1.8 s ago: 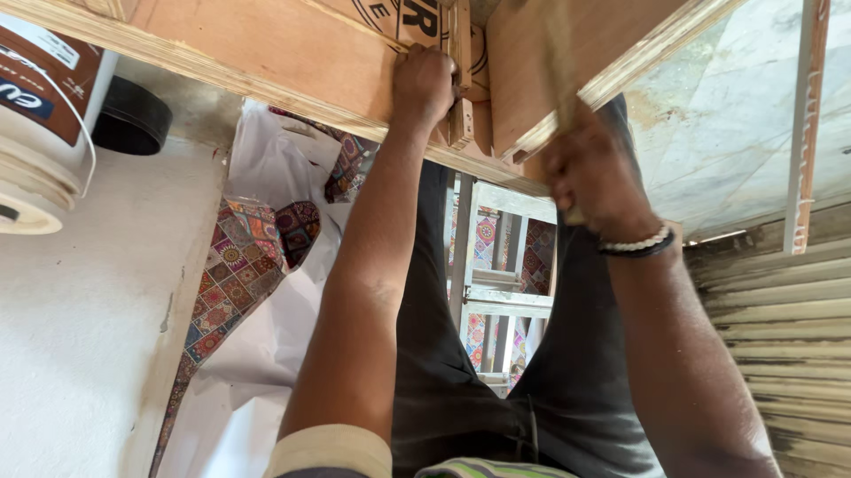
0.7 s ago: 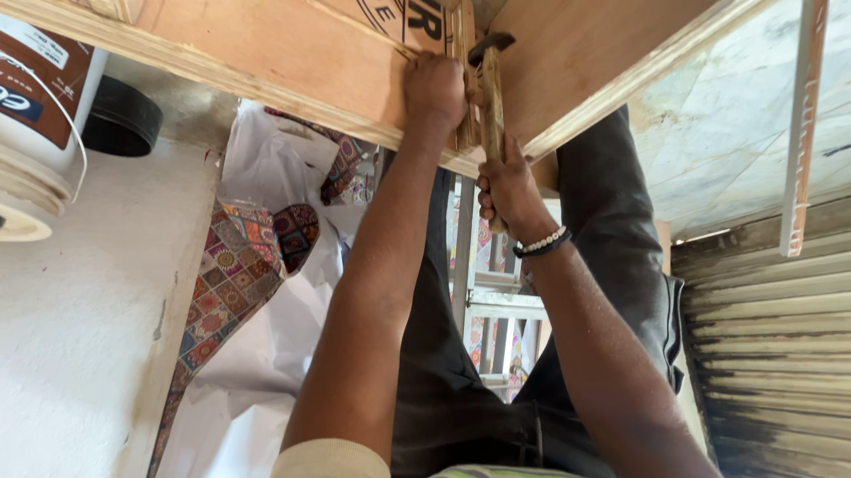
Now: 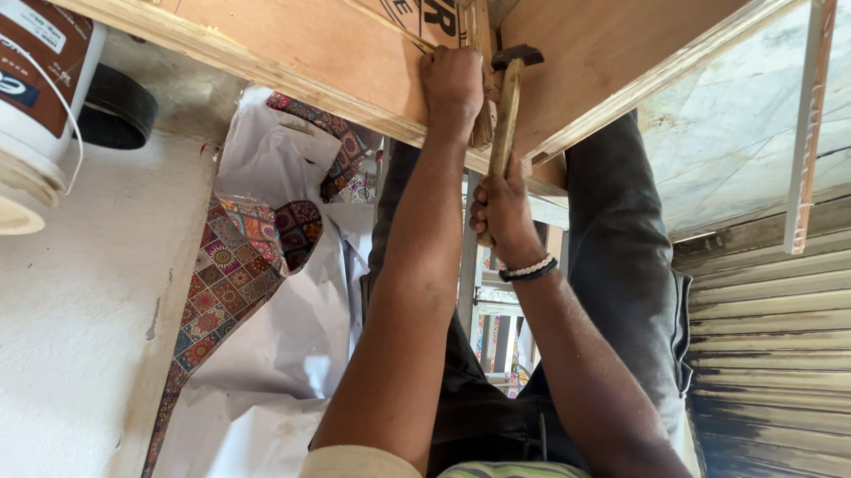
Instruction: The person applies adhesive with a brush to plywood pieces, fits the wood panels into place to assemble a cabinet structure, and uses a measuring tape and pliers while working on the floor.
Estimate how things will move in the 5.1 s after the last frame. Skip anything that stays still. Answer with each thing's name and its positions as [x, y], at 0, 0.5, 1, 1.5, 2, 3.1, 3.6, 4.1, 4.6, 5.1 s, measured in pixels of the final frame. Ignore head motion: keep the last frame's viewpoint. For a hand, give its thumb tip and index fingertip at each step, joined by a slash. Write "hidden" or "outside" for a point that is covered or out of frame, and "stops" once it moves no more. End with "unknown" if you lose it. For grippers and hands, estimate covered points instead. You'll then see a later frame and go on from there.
hammer with light wooden handle: [505, 127] [528, 128] [583, 104] [659, 107] [545, 126] [600, 70] [702, 63] [525, 129] outside outside
left hand: [471, 67]/[473, 70] [469, 73]/[468, 78] [467, 74]/[470, 74] [471, 88]/[472, 88] [468, 73]/[471, 70] unknown
right hand: [488, 177]/[489, 150] [561, 152]/[540, 135] [567, 160]/[565, 132] [594, 148]/[577, 148] [550, 162]/[544, 174] [584, 144]/[569, 136] [658, 96]/[632, 94] [542, 154]/[536, 159] outside outside

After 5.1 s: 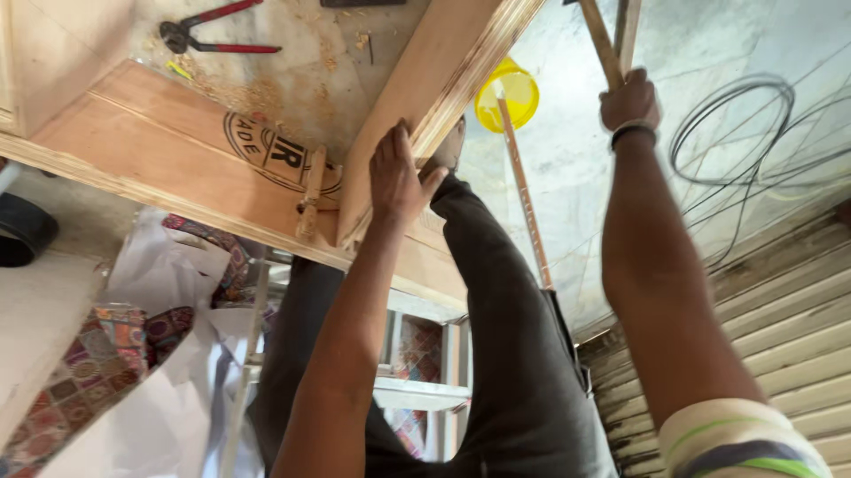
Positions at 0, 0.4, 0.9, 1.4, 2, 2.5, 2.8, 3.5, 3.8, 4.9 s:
long thin wooden strip with white face: [523, 189] [528, 192] [566, 178] [598, 137] [586, 69] [624, 95] [626, 106] [606, 126] [603, 154] [560, 221]
left hand: [445, 173]/[401, 123] [403, 180]/[365, 151] [350, 179]/[319, 162] [323, 248]/[295, 264] [348, 240]/[316, 261] [353, 254]/[322, 268] [355, 261]/[324, 268] [352, 270]/[324, 269] [354, 280]/[327, 277] [346, 275]/[322, 274]
right hand: [602, 96]/[628, 81] [508, 189]/[520, 187] [566, 173]/[569, 165] [579, 108]/[583, 86] [560, 67]/[560, 51] [602, 60]/[600, 39] [608, 62]/[605, 38] [615, 71]/[606, 59] [626, 91]/[614, 87] [561, 145]/[555, 120]

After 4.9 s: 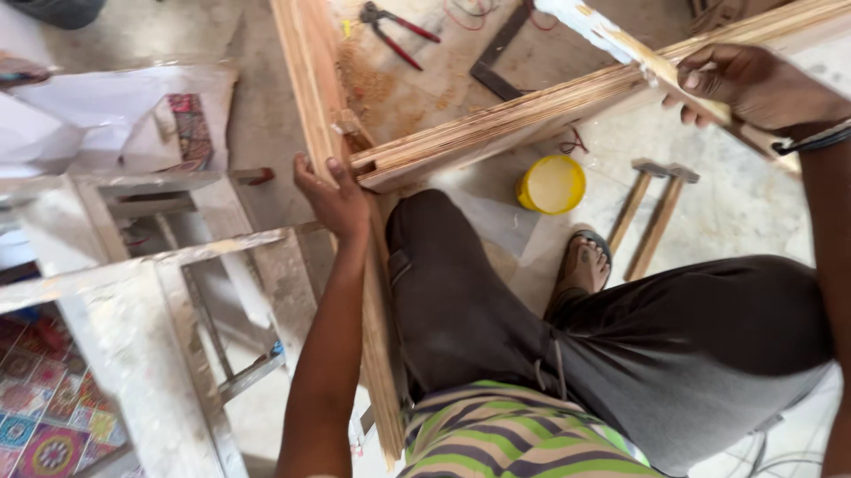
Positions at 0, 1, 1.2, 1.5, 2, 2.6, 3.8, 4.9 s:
long thin wooden strip with white face: [691, 93] [491, 22] [493, 26] [468, 42] [449, 57] [454, 63] [467, 79] [482, 91]
left hand: [332, 159]/[298, 154] [274, 47]/[278, 69] [297, 58]/[292, 72] [299, 71]/[295, 83] [301, 61]/[295, 69] [301, 63]/[298, 72] [282, 23]/[289, 52] [280, 8]/[299, 47]
right hand: [685, 80]/[675, 80] [503, 17]/[514, 34] [486, 18]/[481, 38] [457, 32]/[457, 52] [439, 75]/[435, 79] [440, 78]/[440, 83] [445, 91]/[448, 95] [445, 105]/[441, 106]

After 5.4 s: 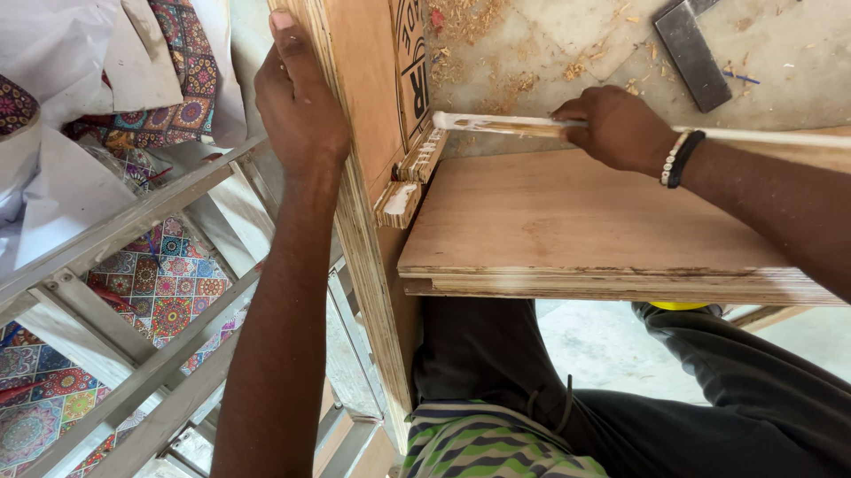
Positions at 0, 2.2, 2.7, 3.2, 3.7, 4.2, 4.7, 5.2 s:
long thin wooden strip with white face: [652, 133] [762, 183] [628, 190] [646, 212] [646, 208] [635, 230] [647, 233] [641, 188]
right hand: [562, 133]/[558, 116] [751, 182]/[724, 156] [583, 197]/[600, 181] [577, 215]/[587, 198] [577, 205]/[594, 196] [563, 221]/[579, 211] [554, 228]/[583, 205] [547, 191]/[559, 171]

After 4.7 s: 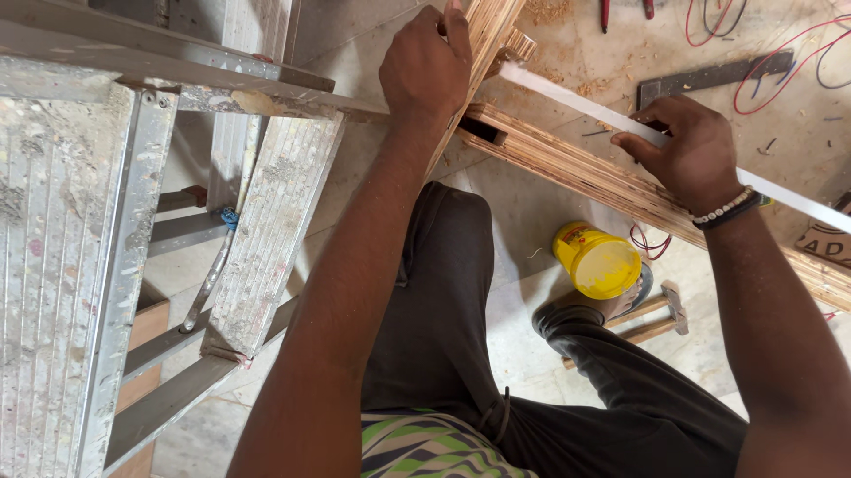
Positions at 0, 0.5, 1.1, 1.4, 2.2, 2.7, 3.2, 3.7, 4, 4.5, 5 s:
long thin wooden strip with white face: [691, 153] [676, 136] [640, 153] [635, 154] [626, 161] [653, 150] [656, 154] [672, 149] [683, 148] stops
right hand: [615, 141]/[642, 130] [602, 124]/[609, 117] [579, 145]/[599, 122] [571, 144]/[589, 131] [555, 135]/[565, 138] [555, 120]/[574, 132] [559, 130]/[583, 145] [583, 129]/[607, 144] [599, 132]/[620, 137] [599, 135]/[614, 119] [593, 131]/[610, 122]

